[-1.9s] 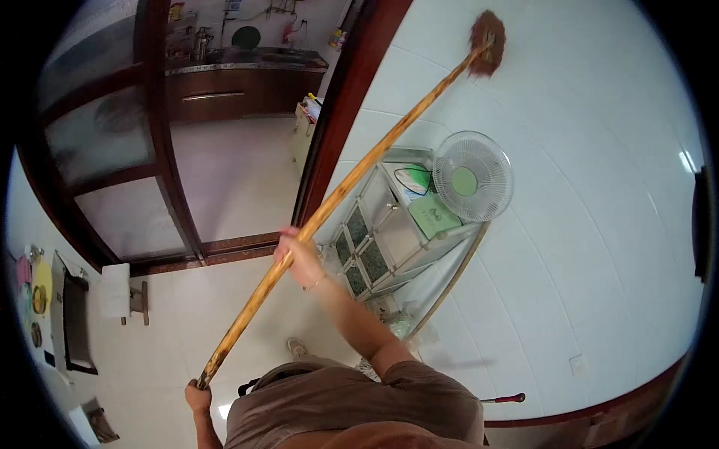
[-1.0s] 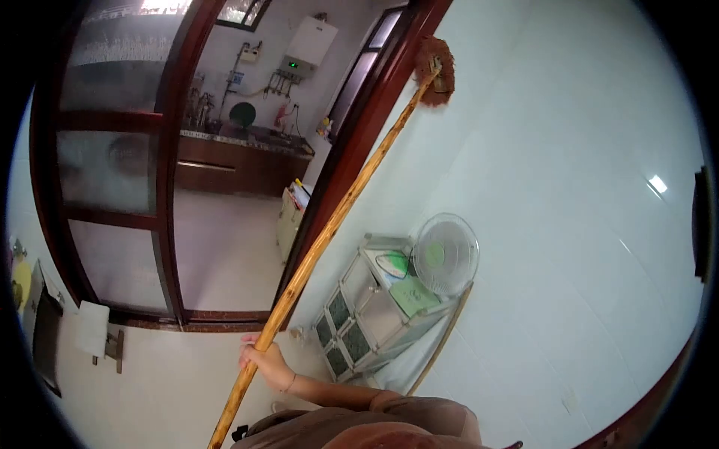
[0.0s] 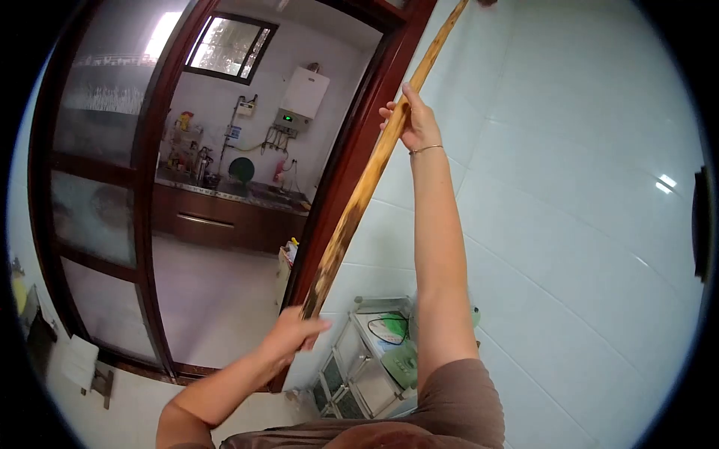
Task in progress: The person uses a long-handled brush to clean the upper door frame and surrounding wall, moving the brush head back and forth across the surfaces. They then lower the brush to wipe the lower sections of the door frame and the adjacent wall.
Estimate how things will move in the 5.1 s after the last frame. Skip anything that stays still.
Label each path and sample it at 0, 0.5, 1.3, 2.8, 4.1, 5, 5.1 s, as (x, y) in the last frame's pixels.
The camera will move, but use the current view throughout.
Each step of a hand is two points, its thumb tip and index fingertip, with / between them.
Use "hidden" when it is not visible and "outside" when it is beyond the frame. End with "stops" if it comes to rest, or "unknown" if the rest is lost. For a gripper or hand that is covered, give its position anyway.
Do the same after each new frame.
long wooden-handled brush with brown head: (395, 126) (425, 114) (349, 224) (372, 74) hidden hidden hidden
left hand: (330, 322)/(316, 325) (389, 222)/(369, 228) (240, 401)/(225, 402) (297, 224)/(281, 230) (32, 171)/(26, 185) unknown
right hand: (405, 81)/(398, 93) (417, 84)/(420, 89) (291, 270)/(316, 262) (355, 73)/(355, 82) unknown

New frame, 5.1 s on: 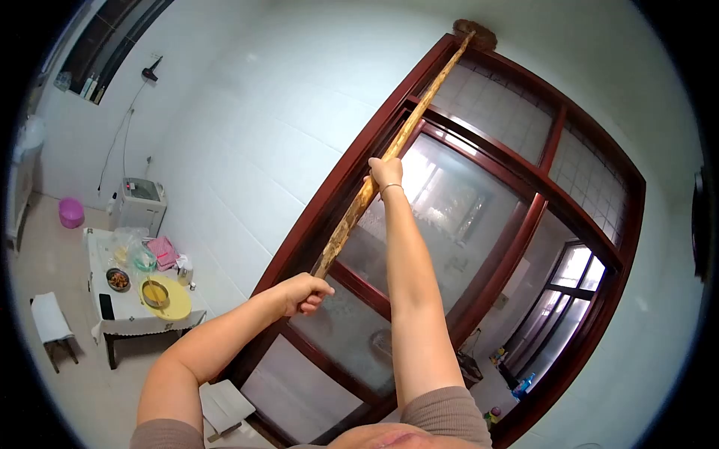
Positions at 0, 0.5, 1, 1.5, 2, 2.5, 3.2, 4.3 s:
long wooden-handled brush with brown head: (398, 144) (467, 180) (536, 218) (493, 242) (406, 186) (364, 150) (303, 203) (374, 180)
left hand: (331, 287)/(312, 288) (369, 308)/(349, 307) (443, 318)/(428, 316) (387, 352)/(371, 350) (303, 323)/(286, 319) (290, 297)/(272, 297) (207, 410)/(197, 411) (280, 342)/(272, 342)
right hand: (373, 158)/(374, 165) (435, 183)/(436, 191) (507, 216)/(504, 221) (463, 249)/(466, 256) (373, 205)/(387, 210) (343, 170)/(359, 173) (254, 242)/(256, 247) (350, 184)/(353, 189)

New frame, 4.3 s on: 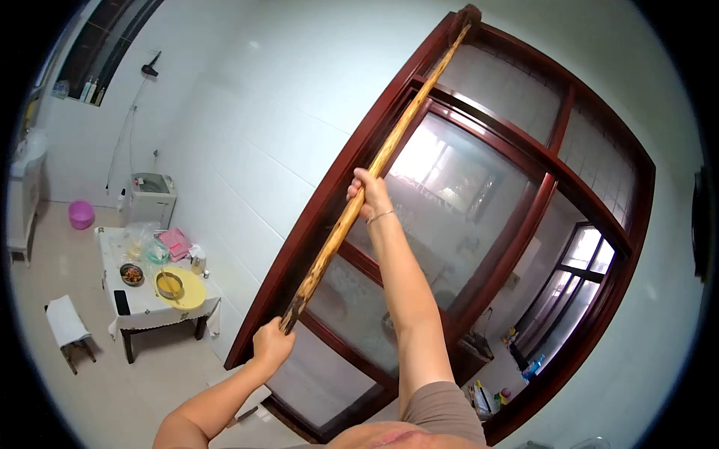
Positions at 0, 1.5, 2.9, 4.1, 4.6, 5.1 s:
long wooden-handled brush with brown head: (381, 159) (456, 211) (590, 300) (567, 318) (559, 300) (543, 297)
left hand: (292, 326)/(284, 326) (332, 367)/(321, 368) (494, 402)/(486, 401) (446, 422)/(438, 419) (447, 424)/(438, 419) (437, 437)/(427, 436)
right hand: (357, 164)/(360, 169) (419, 234)/(422, 240) (572, 302)/(569, 304) (547, 321)/(546, 324) (540, 304)/(540, 307) (524, 301)/(524, 298)

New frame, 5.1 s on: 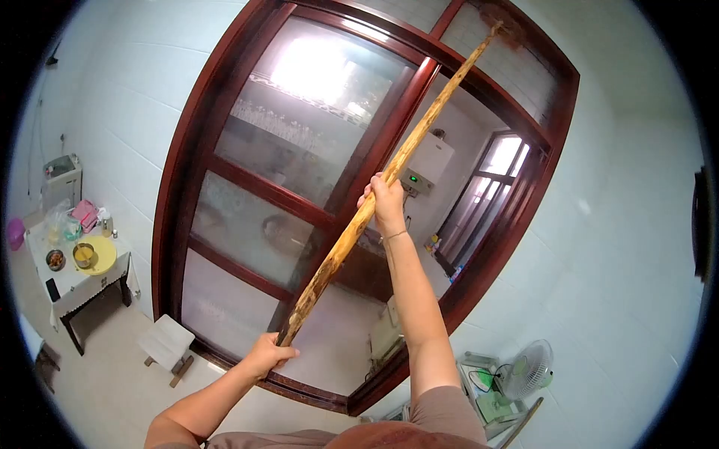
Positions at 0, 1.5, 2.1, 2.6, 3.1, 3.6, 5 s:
long wooden-handled brush with brown head: (394, 167) (403, 184) (411, 225) (472, 202) (403, 256) (320, 251) (336, 132)
left hand: (298, 350)/(285, 348) (311, 388)/(297, 390) (291, 422)/(278, 421) (358, 363)/(343, 363) (243, 437)/(226, 434) outside (254, 353)/(238, 353)
right hand: (373, 175)/(377, 173) (374, 202)/(377, 201) (375, 254)/(379, 251) (454, 195)/(451, 201) (359, 281)/(363, 276) (247, 324)/(258, 309) (317, 145)/(317, 152)

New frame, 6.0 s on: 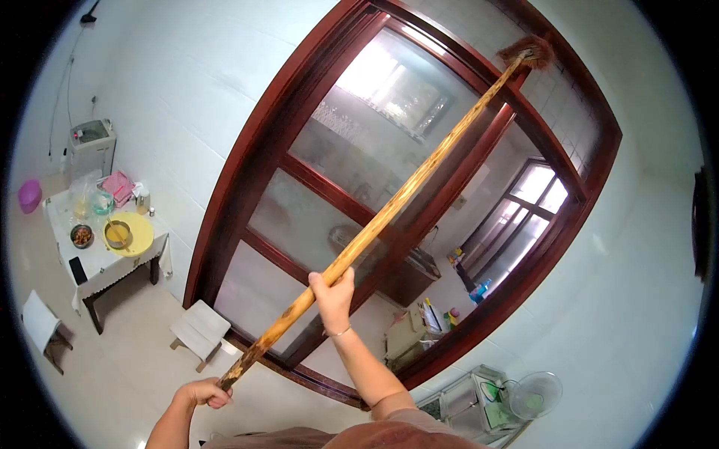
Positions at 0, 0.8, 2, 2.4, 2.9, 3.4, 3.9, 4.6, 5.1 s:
long wooden-handled brush with brown head: (384, 216) (390, 195) (361, 118) (341, 69) (319, 43) (285, 49) (241, 118) (288, 180) (278, 132)
left hand: (231, 398)/(222, 394) (240, 365)/(236, 361) (226, 299)/(212, 303) (210, 248)/(199, 247) (188, 241)/(179, 243) (168, 276)/(153, 282) (156, 372)/(142, 370) (159, 378)/(148, 378) (156, 338)/(148, 340)
right hand: (314, 271)/(331, 266) (340, 224)/(357, 224) (340, 122)/(343, 120) (324, 75)/(325, 77) (299, 52)/(298, 57) (264, 64)/(262, 70) (208, 148)/(212, 150) (226, 218)/(237, 212) (232, 157)/(243, 153)

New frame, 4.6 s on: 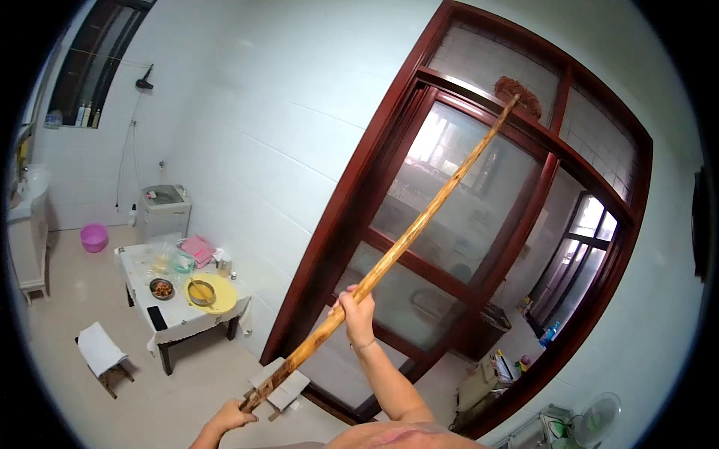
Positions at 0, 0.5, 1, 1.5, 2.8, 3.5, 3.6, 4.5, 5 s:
long wooden-handled brush with brown head: (389, 259) (377, 221) (370, 189) (420, 174) (361, 194) (425, 208) (420, 216) (314, 161) (341, 149)
left hand: (258, 417)/(246, 417) (264, 385)/(254, 386) (272, 367)/(261, 370) (312, 332)/(300, 335) (274, 377)/(263, 380) (311, 354)/(301, 354) (304, 362)/(293, 362) (237, 382)/(221, 381) (277, 310)/(263, 310)
right hand: (342, 291)/(350, 286) (343, 243)/(350, 239) (346, 197)/(348, 199) (398, 180)/(398, 184) (337, 204)/(340, 205) (405, 212)/(406, 213) (400, 223)/(402, 221) (305, 178)/(306, 180) (325, 153)/(343, 153)

